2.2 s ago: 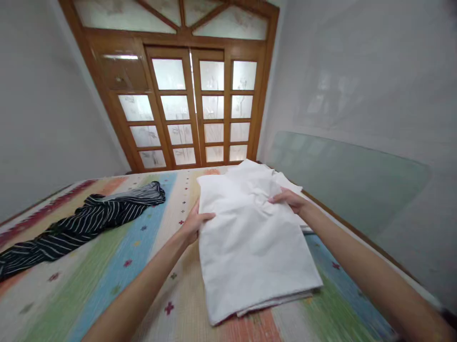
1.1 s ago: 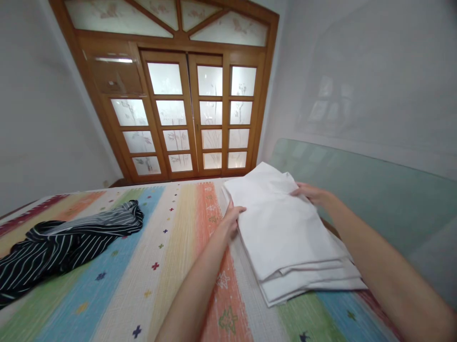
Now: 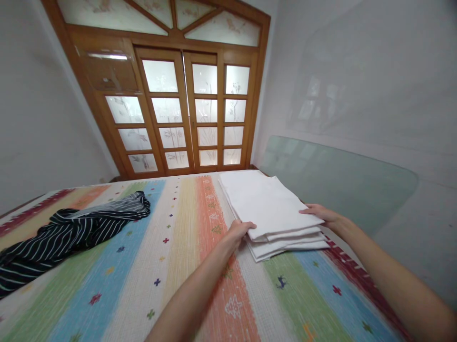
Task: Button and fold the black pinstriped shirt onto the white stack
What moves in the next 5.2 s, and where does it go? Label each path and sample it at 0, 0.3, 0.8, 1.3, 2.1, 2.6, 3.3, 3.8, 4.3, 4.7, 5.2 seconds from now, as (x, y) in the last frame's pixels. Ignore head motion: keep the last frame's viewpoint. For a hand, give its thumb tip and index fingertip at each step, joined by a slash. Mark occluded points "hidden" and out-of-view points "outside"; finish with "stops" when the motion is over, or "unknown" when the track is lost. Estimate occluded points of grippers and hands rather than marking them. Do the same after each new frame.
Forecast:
left hand: (256, 227)/(256, 223) (256, 231)/(256, 228) (255, 230)/(252, 225) (253, 232)/(255, 224) (273, 256)/(276, 243) (273, 257)/(273, 250) (266, 253)/(264, 238) (262, 254)/(264, 244) (263, 255)/(263, 253) (254, 267)/(254, 270) (160, 235)/(163, 233)

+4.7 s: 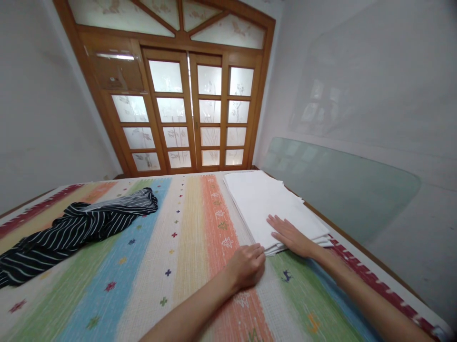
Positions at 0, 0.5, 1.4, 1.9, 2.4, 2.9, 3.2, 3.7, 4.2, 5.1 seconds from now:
black pinstriped shirt: (89, 223) (89, 223) (81, 228) (91, 226) (160, 232) (177, 242) (187, 247) (189, 250) (188, 259) (190, 270)
left hand: (261, 262)/(261, 264) (170, 229)/(172, 227) (95, 235)/(94, 228) (115, 232)/(115, 226) (206, 251)/(206, 249) (186, 240)/(193, 221) (174, 245)/(180, 223) (172, 252)/(181, 221) (213, 281)/(204, 282) (199, 229)/(204, 228)
right hand: (273, 235)/(265, 221) (272, 258)/(261, 240) (276, 248)/(266, 243) (263, 249)/(259, 244) (210, 232)/(207, 220) (208, 235)/(211, 227) (217, 222)/(218, 221) (226, 205)/(228, 209) (210, 213)/(212, 216) (209, 229)/(204, 234)

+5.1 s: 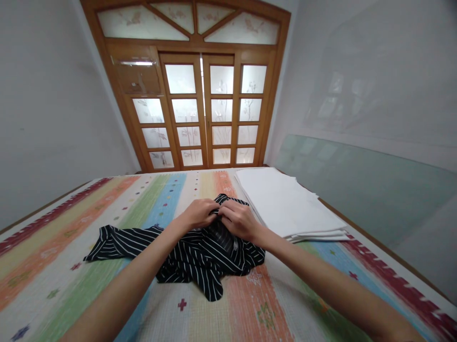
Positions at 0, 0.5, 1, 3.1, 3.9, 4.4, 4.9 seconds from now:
black pinstriped shirt: (207, 249) (206, 240) (201, 232) (202, 220) (201, 217) (205, 215) (208, 214)
left hand: (215, 216)/(219, 216) (184, 186)/(185, 192) (139, 167)/(142, 172) (154, 191)/(146, 184) (208, 220)/(205, 214) (209, 219)/(205, 215) (203, 222)/(205, 216)
right hand: (224, 215)/(220, 219) (245, 202)/(243, 197) (245, 175)/(244, 177) (241, 177)/(243, 173) (248, 195)/(247, 202) (272, 202)/(268, 194) (269, 191)/(276, 197)

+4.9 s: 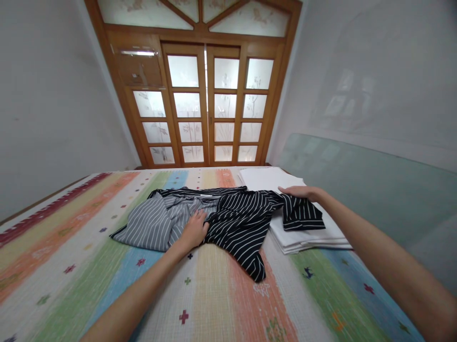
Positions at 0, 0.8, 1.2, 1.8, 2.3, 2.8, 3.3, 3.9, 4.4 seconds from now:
black pinstriped shirt: (211, 215) (215, 222) (214, 220) (209, 217) (205, 214) (206, 214) (205, 212) (209, 217) (213, 236)
left hand: (205, 223)/(208, 217) (208, 238)/(211, 237) (207, 227)/(207, 227) (206, 221)/(206, 221) (194, 219)/(196, 219) (126, 242)/(113, 243) unknown
right hand: (276, 192)/(283, 199) (226, 198)/(227, 195) (219, 196)/(228, 188) (222, 191)/(228, 184) (234, 212)/(244, 222) (250, 266)/(258, 257) (255, 217)/(257, 224) (274, 201)/(274, 199) (270, 239)/(268, 228)

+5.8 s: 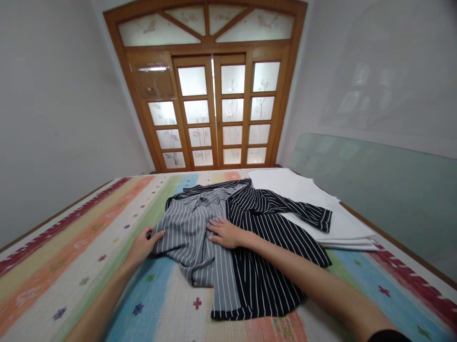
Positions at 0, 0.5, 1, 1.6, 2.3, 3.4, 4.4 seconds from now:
left hand: (166, 231)/(160, 232) (180, 212)/(183, 205) (238, 250)/(246, 242) (185, 224)/(183, 217) (171, 213)/(165, 213) (161, 203)/(158, 205) (149, 201)/(146, 198)
right hand: (209, 239)/(206, 227) (210, 216)/(207, 220) (210, 219)/(210, 218) (200, 214)/(198, 215) (215, 204)/(215, 203) (217, 191)/(214, 190) (216, 189)/(214, 191)

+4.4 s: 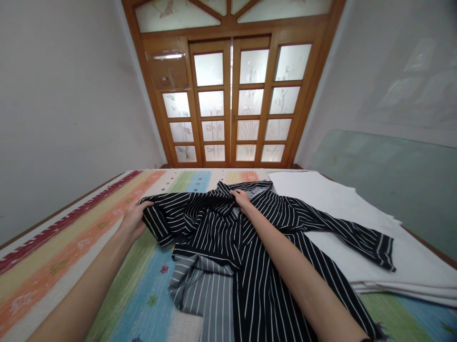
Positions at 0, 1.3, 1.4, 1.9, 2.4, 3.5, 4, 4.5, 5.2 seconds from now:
black pinstriped shirt: (241, 247) (241, 242) (242, 242) (239, 241) (238, 240) (238, 240) (237, 238) (239, 241) (238, 257)
left hand: (155, 203)/(152, 200) (185, 212)/(184, 208) (185, 210)/(184, 209) (224, 180)/(222, 183) (222, 182)/(222, 183) (219, 178)/(218, 181) (221, 184)/(221, 180) (198, 238)/(196, 229) (175, 261)/(171, 260)
right hand: (231, 191)/(229, 193) (237, 185)/(235, 184) (239, 186)/(237, 185) (263, 186)/(262, 186) (257, 186)/(256, 184) (267, 183)/(265, 181) (262, 184)/(260, 176) (242, 258)/(236, 241) (251, 282)/(244, 250)

